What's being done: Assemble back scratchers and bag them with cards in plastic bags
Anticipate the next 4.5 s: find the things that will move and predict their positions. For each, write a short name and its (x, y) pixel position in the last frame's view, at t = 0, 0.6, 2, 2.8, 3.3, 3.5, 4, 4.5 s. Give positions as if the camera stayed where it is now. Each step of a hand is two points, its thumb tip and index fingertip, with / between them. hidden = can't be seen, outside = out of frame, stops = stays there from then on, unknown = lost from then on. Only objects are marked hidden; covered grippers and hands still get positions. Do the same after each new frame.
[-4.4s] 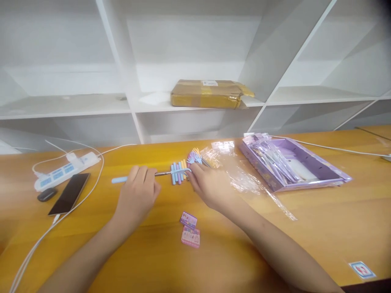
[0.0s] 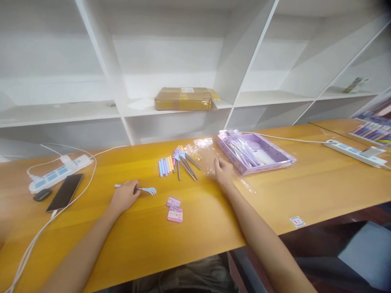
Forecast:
blue telescopic back scratcher with grip: (135, 188) (136, 185) (167, 205) (187, 176) (173, 193) stops
clear plastic bag: (214, 164) (225, 168) (164, 183) (143, 186) (128, 187) (126, 187) (126, 187) (131, 188)
left hand: (139, 188)/(138, 189) (135, 182)/(141, 176) (174, 203)/(179, 204) (156, 189)/(158, 192) (141, 183)/(142, 187) (139, 182)/(140, 186) (138, 182)/(142, 186) (142, 184)/(143, 185)
right hand: (218, 159)/(218, 169) (232, 167)/(233, 167) (168, 180)/(161, 175) (186, 171)/(180, 178) (171, 194)/(169, 196) stops

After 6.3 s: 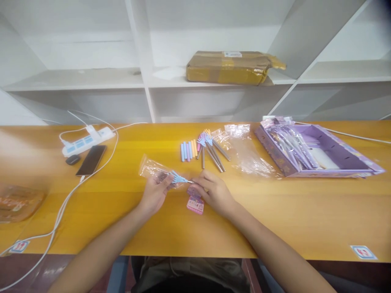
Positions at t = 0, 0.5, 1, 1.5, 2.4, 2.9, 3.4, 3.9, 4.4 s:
blue telescopic back scratcher with grip: (197, 183) (171, 170) (164, 174) (161, 176) (161, 167) (176, 172) (177, 168) stops
clear plastic bag: (156, 173) (142, 164) (141, 168) (152, 169) (160, 167) (173, 171) (174, 166) (174, 166) (172, 163)
left hand: (172, 174)/(170, 175) (157, 163)/(154, 163) (173, 173)/(172, 174) (184, 184)/(184, 185) (170, 170)/(171, 168) (182, 184)/(186, 175) (191, 204)/(193, 184) (191, 203)/(193, 188) (188, 196)/(191, 185)
right hand: (193, 185)/(190, 182) (197, 180)/(192, 169) (194, 183)/(190, 171) (186, 192)/(189, 176) (193, 193)/(189, 194) (185, 200)/(185, 198) (186, 196)/(186, 197) (187, 194)/(184, 197) (187, 193)/(190, 187)

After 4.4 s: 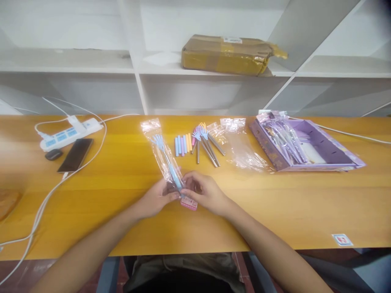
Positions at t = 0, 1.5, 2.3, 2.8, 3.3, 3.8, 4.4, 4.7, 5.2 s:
blue telescopic back scratcher with grip: (169, 164) (186, 241) (182, 286) (183, 274) (183, 270) (182, 266) (181, 269) (182, 273) (181, 275)
clear plastic bag: (165, 159) (184, 238) (182, 281) (183, 270) (183, 268) (183, 261) (182, 260) (182, 263) (182, 265)
purple printed card: (189, 188) (189, 188) (189, 188) (188, 187) (193, 189) (190, 207) (183, 191) (184, 191) (184, 198)
left hand: (182, 194)/(185, 182) (190, 292)/(202, 255) (177, 226)/(177, 221) (173, 213)/(172, 207) (178, 206)/(175, 208) (175, 201)/(176, 200) (176, 213)/(177, 198) (172, 216)/(179, 200) (152, 209)/(176, 198)
right hand: (181, 191)/(183, 184) (202, 289)/outside outside (188, 189)/(194, 183) (191, 187)/(198, 183) (191, 219)/(185, 218) (186, 196)/(186, 189) (189, 195)/(188, 188) (191, 201)/(187, 193)

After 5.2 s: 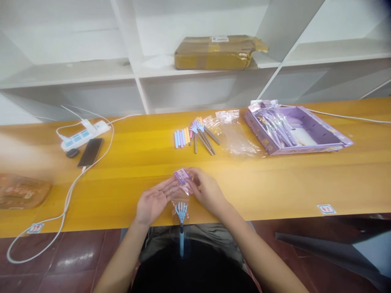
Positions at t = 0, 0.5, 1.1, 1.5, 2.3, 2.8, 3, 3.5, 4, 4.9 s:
blue telescopic back scratcher with grip: (181, 231) (183, 229) (182, 229) (182, 228) (182, 225) (181, 226) (181, 227) (182, 229) (180, 240) hidden
purple printed card: (181, 177) (181, 182) (179, 189) (179, 192) (180, 191) (180, 191) (181, 193) (182, 196) (181, 206) hidden
left hand: (156, 186)/(176, 179) (148, 186)/(176, 178) (150, 187)/(177, 176) (151, 188)/(176, 176) (165, 195)/(172, 172) (182, 198)/(186, 192) (180, 193)/(184, 194) (180, 194)/(179, 204) (176, 202)/(179, 212) (172, 196)/(183, 207)
right hand: (187, 180)/(184, 173) (189, 180)/(181, 177) (189, 186)/(178, 175) (189, 189)/(179, 174) (184, 183)/(181, 174) (187, 198)/(179, 194) (185, 200)/(182, 199) (182, 195)/(182, 189) (179, 256)/(173, 239) unknown

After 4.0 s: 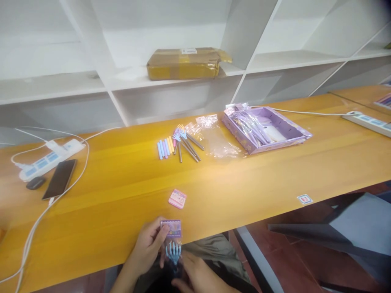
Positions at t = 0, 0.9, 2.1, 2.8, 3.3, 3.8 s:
blue telescopic back scratcher with grip: (175, 269) hidden (245, 128) stops
clear plastic bag: (173, 260) hidden (244, 127) stops
purple printed card: (171, 229) hidden (228, 113) stops
blue-claw metal back scratcher: (189, 145) (189, 145) hidden (196, 132) (217, 125) (212, 136)
blue handle grip: (160, 151) (160, 151) (160, 151) (159, 149) (145, 152) (137, 149)
left hand: (165, 225)/(170, 235) (160, 219)/(174, 228) (172, 219)/(178, 228) (152, 155)/(155, 152) (139, 148)/(135, 146) (137, 151)/(138, 151)

